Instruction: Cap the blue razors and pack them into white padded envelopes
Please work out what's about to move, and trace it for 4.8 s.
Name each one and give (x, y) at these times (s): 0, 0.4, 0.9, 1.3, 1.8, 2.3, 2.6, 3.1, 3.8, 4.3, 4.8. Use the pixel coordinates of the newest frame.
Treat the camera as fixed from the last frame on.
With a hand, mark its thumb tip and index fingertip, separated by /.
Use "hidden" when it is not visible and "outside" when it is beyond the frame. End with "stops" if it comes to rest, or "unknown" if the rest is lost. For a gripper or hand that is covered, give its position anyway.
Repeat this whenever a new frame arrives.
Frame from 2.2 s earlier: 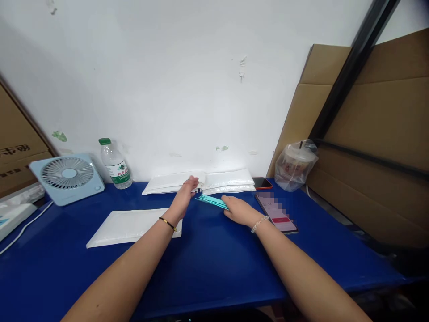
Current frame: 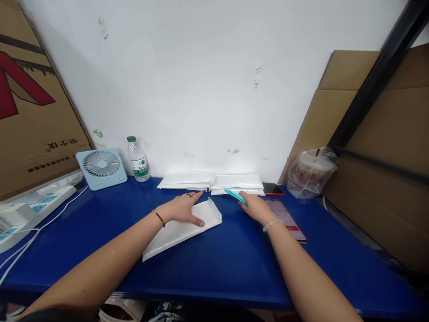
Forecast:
white padded envelope: (182, 230) (180, 221) (178, 222) (176, 222) (177, 222) (178, 222) (177, 222) (179, 224) (192, 222) (200, 221) (201, 229)
bunch of blue razors: (235, 196) (225, 206) (217, 211) (220, 214) (217, 212) (221, 214) (220, 214) (220, 215) (227, 209) (231, 201) hidden
left hand: (201, 223)/(205, 193) (197, 229)/(203, 196) (198, 231)/(204, 196) (199, 234)/(205, 197) (200, 233)/(205, 198) (201, 233)/(206, 198) (201, 233)/(206, 198) (206, 223)/(206, 197) (220, 193)/(217, 198) (222, 185)/(220, 190) (232, 189)/(234, 191)
right hand: (240, 202)/(239, 199) (238, 207)/(233, 206) (220, 208)/(218, 208) (227, 223)/(218, 205) (222, 214)/(220, 216) (228, 213)/(223, 209) (227, 210)/(224, 212) (230, 216)/(226, 208) (227, 204)/(223, 202) (234, 194)/(229, 193) (233, 189)/(232, 188)

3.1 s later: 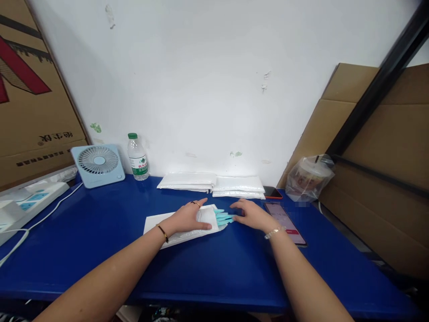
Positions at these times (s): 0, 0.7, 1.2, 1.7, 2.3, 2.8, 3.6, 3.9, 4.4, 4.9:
white padded envelope: (184, 226) (195, 224) (204, 223) (218, 227) (233, 197) (217, 246) (220, 236) (246, 178) (240, 180) (240, 180)
bunch of blue razors: (223, 217) (231, 212) (236, 204) hidden hidden hidden hidden hidden hidden hidden
white padded envelope: (188, 180) (188, 180) (188, 180) (188, 180) (188, 180) (188, 180) (188, 180) (188, 180) (188, 180) (197, 190)
left hand: (210, 225)/(208, 199) (224, 196)/(220, 200) (228, 187)/(224, 192) (243, 193)/(243, 195) (219, 206)/(216, 212) (202, 279)/(205, 269) (213, 268)/(224, 265) (204, 201)/(205, 187) (199, 197)/(197, 192) (186, 185)/(193, 185)
right hand: (233, 219)/(228, 210) (231, 207)/(227, 204) (240, 196)/(234, 196) (248, 194)/(246, 192) (254, 209)/(252, 207) (227, 290)/(222, 284) (237, 271)/(231, 267) (272, 173)/(272, 177) (229, 182)/(226, 171) (216, 201)/(210, 198)

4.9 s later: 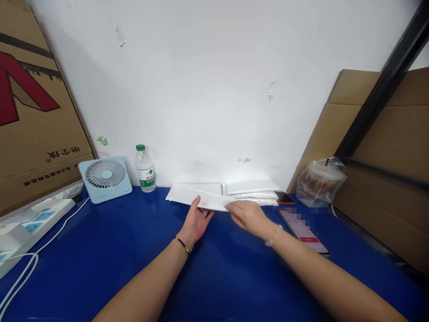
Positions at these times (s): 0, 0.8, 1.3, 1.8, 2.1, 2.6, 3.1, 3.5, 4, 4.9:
white padded envelope: (209, 200) (193, 202) (159, 179) (145, 234) (148, 229) stops
bunch of blue razors: hidden (250, 236) (237, 241) (262, 243) stops
blue razor: hidden hidden hidden hidden (232, 229) (232, 214) (231, 214) (235, 214) (235, 214) hidden
blue razor: hidden hidden hidden hidden hidden (245, 228) (245, 228) (241, 225) (235, 219) hidden
left hand: (200, 196)/(205, 196) (192, 180)/(184, 168) (171, 157)/(165, 140) (201, 219)/(197, 200) (213, 238)/(210, 235) (223, 216)/(219, 216) (224, 215)/(222, 210) (233, 223)/(231, 226) (226, 225)/(223, 223) (232, 223)/(229, 222)
right hand: (233, 212)/(226, 209) (236, 246)/(230, 218) (238, 247)/(230, 223) (244, 235)/(235, 220) (245, 230)/(241, 227) (243, 215)/(241, 216) (254, 221)/(254, 218) (246, 227)/(248, 225) (246, 223)/(247, 222) (260, 237)/(258, 232)

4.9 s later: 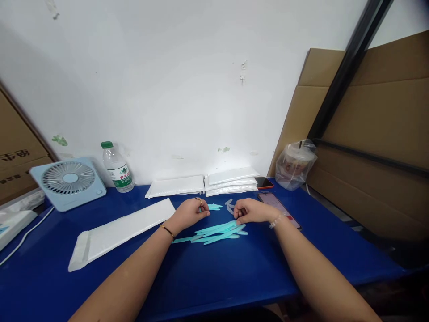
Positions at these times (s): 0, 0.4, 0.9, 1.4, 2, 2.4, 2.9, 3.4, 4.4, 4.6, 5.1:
blue razor: hidden hidden hidden hidden hidden hidden (225, 232) (225, 232) (230, 233) (224, 226) (208, 213)
left hand: (210, 214)/(208, 213) (209, 214)/(206, 220) (213, 223)/(209, 224) (208, 215)/(207, 214) (206, 214)/(203, 213) (211, 213)/(209, 212) (211, 214)/(207, 212) (194, 232)/(192, 231) (217, 228)/(215, 223) (216, 226)/(213, 226) (209, 220)/(206, 214)
right hand: (237, 223)/(237, 219) (233, 215)/(235, 214) (228, 223)/(231, 221) (235, 221)/(235, 219) (233, 210)/(235, 210) (243, 233)/(241, 228) (234, 211)/(236, 211) (224, 213)/(222, 209) (231, 213)/(232, 213) (235, 228)/(235, 224) (234, 205)/(233, 204)

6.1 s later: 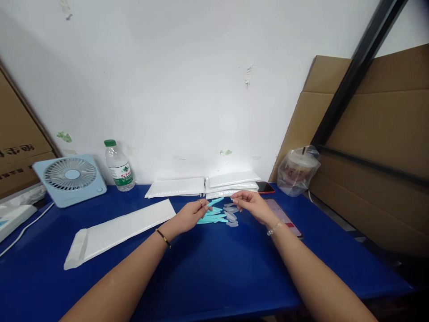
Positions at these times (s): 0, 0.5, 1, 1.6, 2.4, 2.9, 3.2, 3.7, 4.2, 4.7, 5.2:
blue razor: (213, 203) (213, 209) (217, 219) (213, 239) stops
blue razor: hidden hidden hidden hidden (212, 209) (218, 219) (215, 234) stops
clear plastic razor cap: (232, 197) (228, 205) (225, 217) (229, 240) stops
left hand: (209, 207)/(211, 212) (211, 211)/(208, 217) (216, 223)/(211, 229) (206, 220)/(205, 220) (207, 212)/(204, 214) (212, 225)/(209, 225) (209, 226)/(208, 224) (206, 219)/(203, 222) (208, 219)/(206, 221) (207, 218)/(205, 221) (209, 222)/(208, 221)
right hand: (235, 200)/(233, 199) (230, 200)/(231, 204) (224, 213)/(227, 218) (234, 221)/(235, 221) (231, 205)/(229, 203) (228, 221)/(225, 217) (233, 217)/(231, 217) (234, 210)/(233, 213) (227, 215)/(224, 214) (231, 211)/(228, 211) (232, 217)/(230, 217)

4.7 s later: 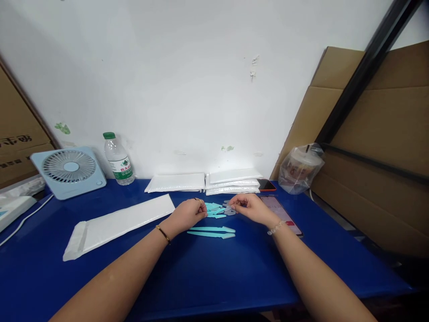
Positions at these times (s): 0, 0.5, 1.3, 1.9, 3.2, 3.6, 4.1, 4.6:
left hand: (207, 214)/(205, 216) (208, 218)/(207, 217) (203, 215)/(201, 217) (204, 213)/(201, 217) (201, 208)/(200, 208) (205, 212)/(203, 212) (211, 218)/(208, 216) (201, 209)/(200, 214)

